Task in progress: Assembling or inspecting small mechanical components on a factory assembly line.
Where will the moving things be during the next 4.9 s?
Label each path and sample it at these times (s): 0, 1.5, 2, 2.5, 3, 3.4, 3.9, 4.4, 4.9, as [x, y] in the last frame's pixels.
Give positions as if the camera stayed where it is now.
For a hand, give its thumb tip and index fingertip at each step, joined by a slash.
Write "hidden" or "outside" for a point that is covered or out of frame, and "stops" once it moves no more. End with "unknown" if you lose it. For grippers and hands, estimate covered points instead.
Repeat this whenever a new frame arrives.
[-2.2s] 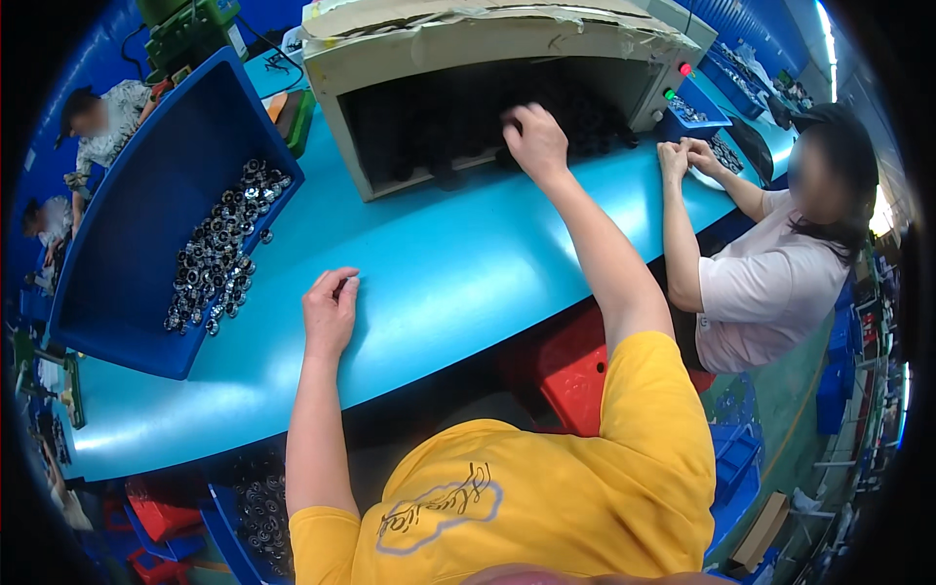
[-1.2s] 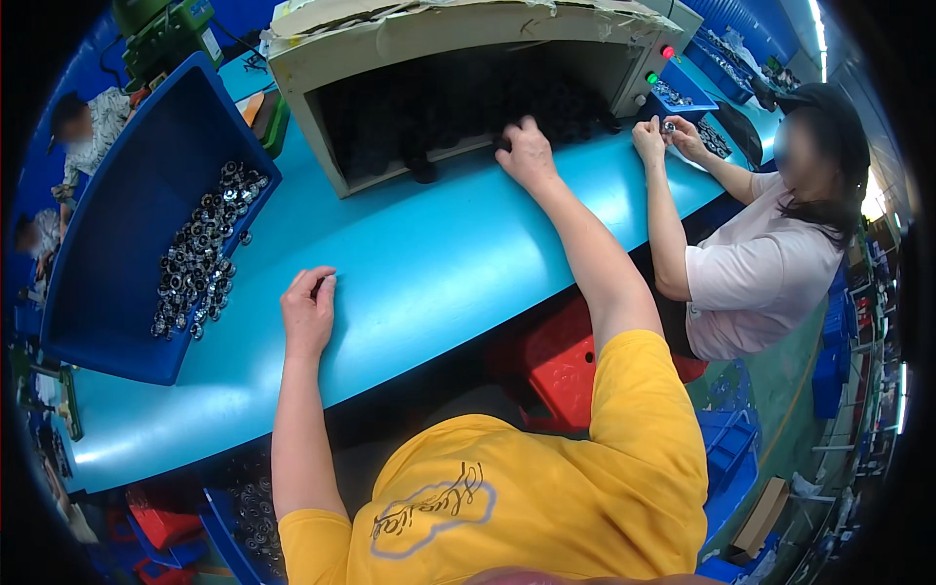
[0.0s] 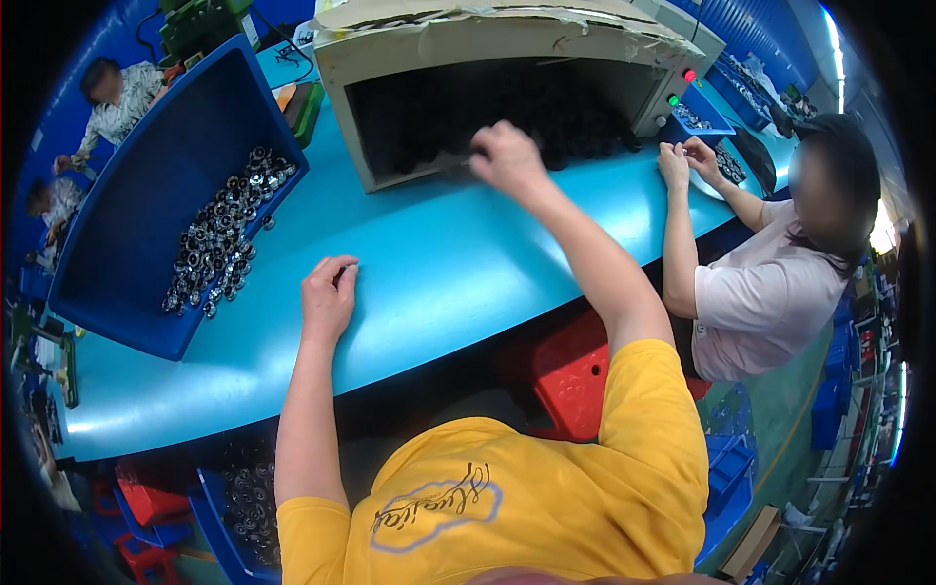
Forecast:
black rubber tire: hidden hidden hidden hidden hidden hidden hidden [403, 134] [325, 248]
left hand: [351, 268]/[353, 264] [354, 268]/[355, 263] [353, 267]/[355, 263] [353, 265]/[355, 261] [354, 269]/[357, 265] [356, 268]/[358, 263] [354, 266]/[355, 261] [351, 263]/[353, 257] [332, 255]/[334, 256]
right hand: [483, 156]/[484, 141] [362, 45]/[368, 27] [356, 51]/[357, 33] [370, 73]/[367, 54] [372, 43]/[375, 27] [368, 43]/[370, 29] [362, 57]/[363, 44] [382, 144]/[386, 130] [377, 190]/[375, 176]

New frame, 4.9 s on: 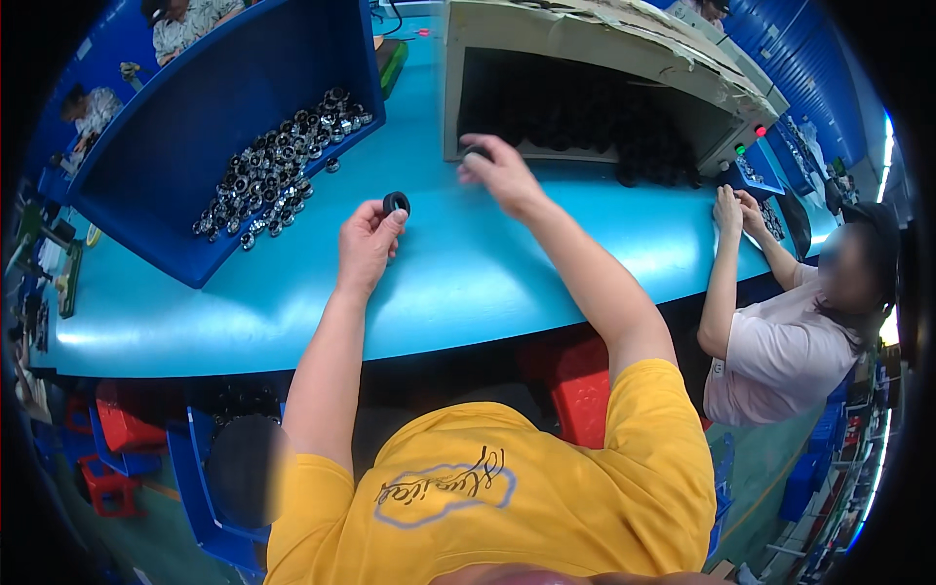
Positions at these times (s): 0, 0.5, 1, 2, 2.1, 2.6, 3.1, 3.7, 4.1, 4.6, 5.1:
black rubber tire: [396, 205] [400, 202] [391, 196] [397, 197] [379, 196] [307, 204] [365, 196] [376, 199] [373, 209] [373, 211] [379, 206]
chrome wheel hub: [332, 164] [332, 164] [332, 164] [332, 164] [332, 164] [336, 164] [390, 195] [380, 204] stops
black rubber tire: [475, 154] [532, 76] hidden hidden hidden hidden hidden hidden hidden hidden hidden
left hand: [404, 214]/[403, 215] [402, 212]/[404, 209] [386, 203]/[393, 196] [394, 206]/[398, 210] [375, 202]/[378, 204] [293, 206]/[311, 200] [342, 191]/[359, 181] [380, 200]/[388, 187] [382, 210]/[381, 195] [381, 210]/[379, 197] [391, 214]/[385, 185]
right hand: [463, 160]/[461, 146] [520, 77]/[523, 67] [397, 210]/[408, 199] [400, 209]/[404, 210] [391, 200]/[393, 203] [335, 178]/[339, 157] [394, 184]/[388, 186] [388, 196]/[388, 189] [388, 201]/[385, 208] [386, 207]/[384, 209] [385, 206]/[384, 199]

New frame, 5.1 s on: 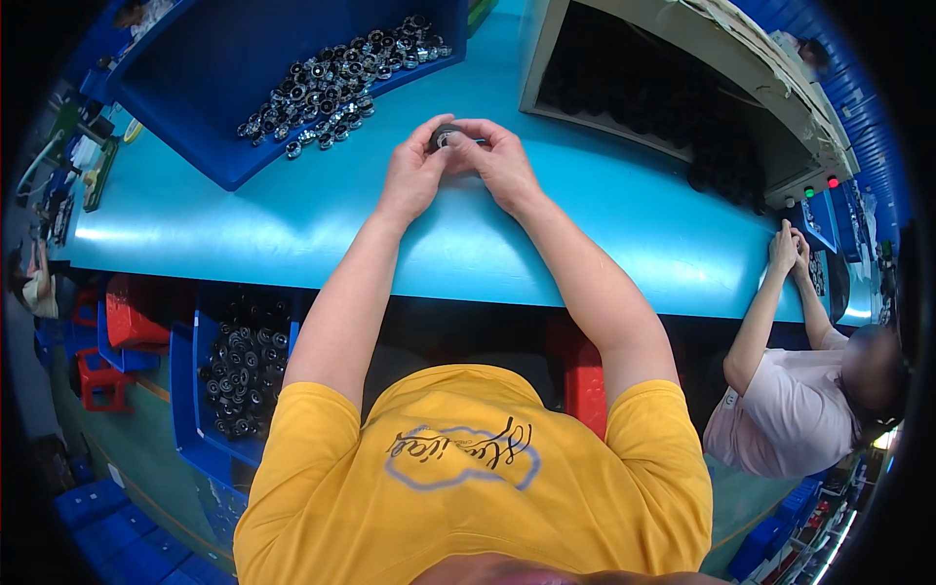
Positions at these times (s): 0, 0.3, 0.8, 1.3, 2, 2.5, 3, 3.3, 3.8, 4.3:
black rubber tire: [445, 139] [458, 142] [452, 140] [461, 144] [457, 144] [450, 138] [458, 143] [453, 139] [446, 142] [220, 309]
chrome wheel hub: [445, 140] [447, 141] [452, 142] [455, 143] [459, 144] [452, 139] [459, 145] [454, 140] [450, 141] [221, 307]
left hand: [455, 150]/[455, 119] [456, 161]/[459, 125] [459, 159]/[456, 123] [455, 163]/[458, 125] [467, 163]/[469, 127] [463, 159]/[460, 124] [468, 162]/[465, 123] [466, 159]/[462, 126] [462, 156]/[454, 136] [240, 316]/[223, 299]
right hand: [452, 139]/[451, 133] [454, 146]/[461, 136] [452, 141]/[454, 138] [453, 147]/[462, 137] [463, 140]/[462, 134] [467, 133]/[457, 130] [461, 141]/[462, 130] [472, 132]/[461, 128] [462, 132]/[453, 130] [618, 84]/[624, 87]

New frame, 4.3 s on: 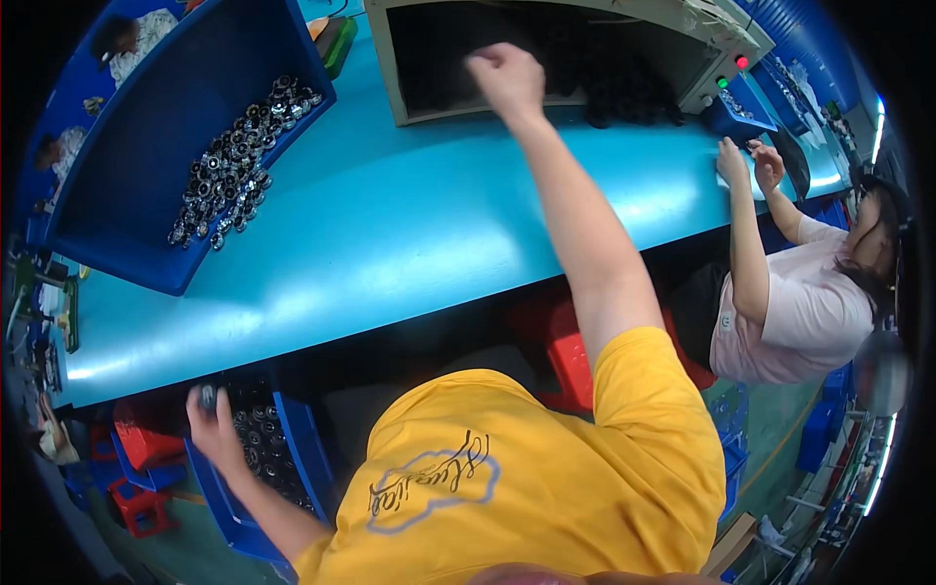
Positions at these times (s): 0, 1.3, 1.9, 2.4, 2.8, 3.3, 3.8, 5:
black rubber tire: hidden [324, 171] [318, 175] [315, 181] [246, 198] [257, 191] [303, 182] [303, 179]
chrome wheel hub: hidden hidden hidden hidden hidden [282, 160] [317, 177] [307, 184]
left hand: [226, 398]/[208, 389] [328, 182]/[330, 178] [312, 183]/[321, 184] [296, 179]/[312, 183] [224, 209]/[242, 198] [234, 198]/[256, 186] [283, 179]/[302, 179] [314, 184]/[309, 164]
right hand: [473, 63]/[483, 62] [329, 167]/[332, 174] [323, 189]/[326, 181] [321, 195]/[326, 189] [283, 182]/[290, 167] [280, 169]/[289, 152] [322, 188]/[317, 166] [318, 194]/[315, 170]

